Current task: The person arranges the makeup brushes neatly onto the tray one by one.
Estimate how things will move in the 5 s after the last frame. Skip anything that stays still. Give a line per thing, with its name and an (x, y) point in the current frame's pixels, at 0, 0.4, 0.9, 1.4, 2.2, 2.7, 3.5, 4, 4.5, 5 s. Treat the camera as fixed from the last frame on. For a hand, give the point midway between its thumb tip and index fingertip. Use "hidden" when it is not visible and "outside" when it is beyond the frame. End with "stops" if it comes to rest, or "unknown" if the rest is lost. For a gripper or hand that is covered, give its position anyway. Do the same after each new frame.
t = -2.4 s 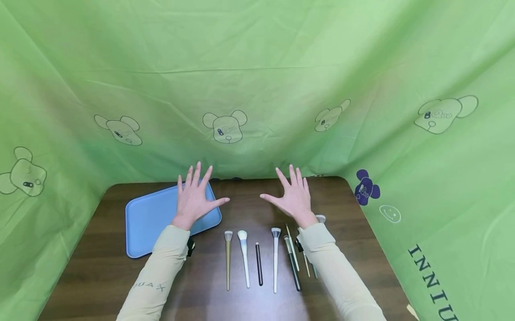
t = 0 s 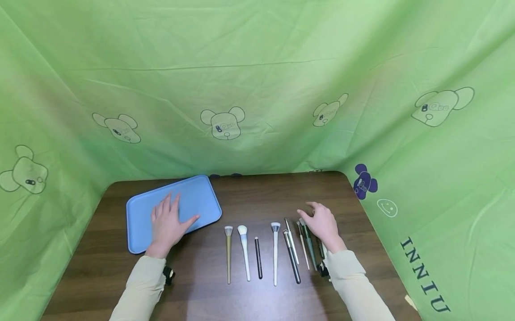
blue tray: (174, 212) (174, 212) (174, 212) (174, 212) (193, 207) (213, 201) (244, 198) stops
cream-handled fluffy makeup brush: (320, 216) (320, 216) (320, 216) (323, 236) (324, 235) (323, 235) (324, 235) (324, 233) (325, 228) (322, 218)
left hand: (192, 206) (167, 214) (126, 236) (129, 240) (147, 226) (169, 216) (204, 210) (208, 211) (207, 209) (213, 208)
right hand: (309, 207) (315, 214) (327, 225) (333, 233) (332, 239) (332, 241) (333, 242) (332, 240) (334, 235) (330, 225)

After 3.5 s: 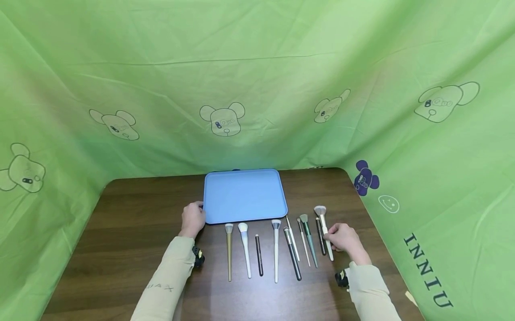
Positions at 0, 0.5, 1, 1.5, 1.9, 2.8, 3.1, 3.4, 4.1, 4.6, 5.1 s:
cream-handled fluffy makeup brush: (326, 233) (325, 231) (327, 225) (323, 216) (318, 211) (296, 197) (289, 195) (284, 190) (279, 189) (277, 188) (276, 192)
left hand: (205, 208) (208, 209) (208, 207) (213, 205) (219, 210) unknown
right hand: (334, 239) (333, 237) (335, 232) (331, 222) (325, 217) (303, 202) (296, 199) (290, 196) (285, 194) (284, 193) (283, 197)

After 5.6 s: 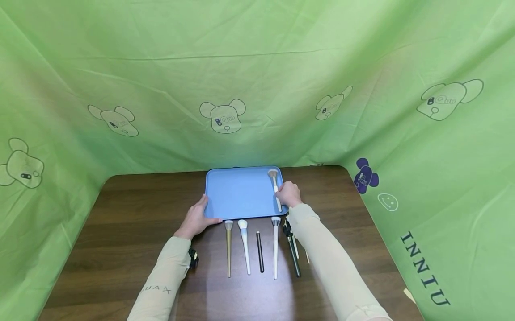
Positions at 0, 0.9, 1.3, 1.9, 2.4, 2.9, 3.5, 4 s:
right hand: (284, 196) (283, 192) (287, 184) (302, 182) (316, 187) (327, 194) (330, 217) (326, 231)

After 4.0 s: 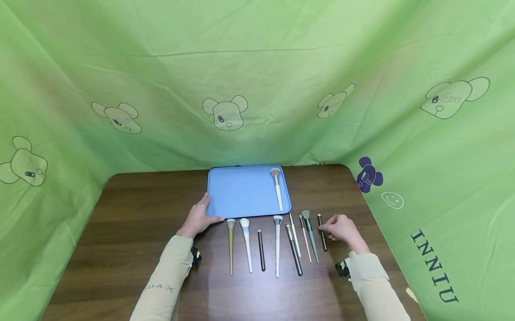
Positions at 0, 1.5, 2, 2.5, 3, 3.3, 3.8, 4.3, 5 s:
short black makeup brush: (323, 232) (322, 229) (319, 219) (317, 210) (315, 200) (310, 196) (303, 196) (292, 196) (275, 191)
right hand: (329, 231) (328, 230) (326, 220) (323, 213) (321, 202) (318, 198) (310, 198) (298, 200) (281, 192)

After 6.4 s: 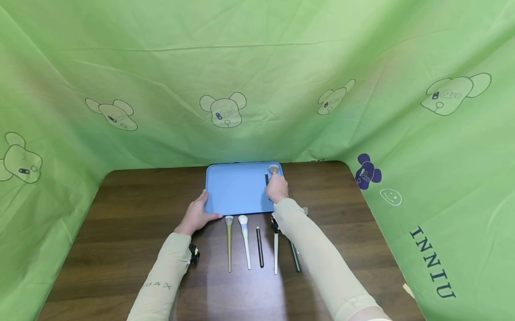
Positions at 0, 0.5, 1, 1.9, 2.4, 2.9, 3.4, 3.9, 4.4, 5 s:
green makeup brush: (305, 210) (305, 210) (305, 210) (305, 210) (305, 210) (305, 210) (305, 210) (305, 210) (305, 210) (307, 231)
right hand: (275, 186) (277, 186) (275, 188) (285, 170) (292, 169) (305, 175) (316, 184) (320, 198) (316, 221) (317, 235)

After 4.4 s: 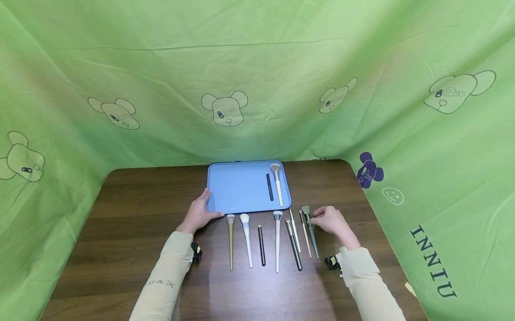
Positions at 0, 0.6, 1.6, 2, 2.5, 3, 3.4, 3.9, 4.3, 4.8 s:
green makeup brush: (311, 231) (312, 230) (312, 229) (312, 225) (313, 215) (311, 208) (310, 204) (305, 200) (300, 197) (290, 194)
right hand: (318, 220) (318, 234) (318, 234) (319, 229) (320, 222) (319, 213) (317, 207) (312, 203) (306, 199) (296, 198)

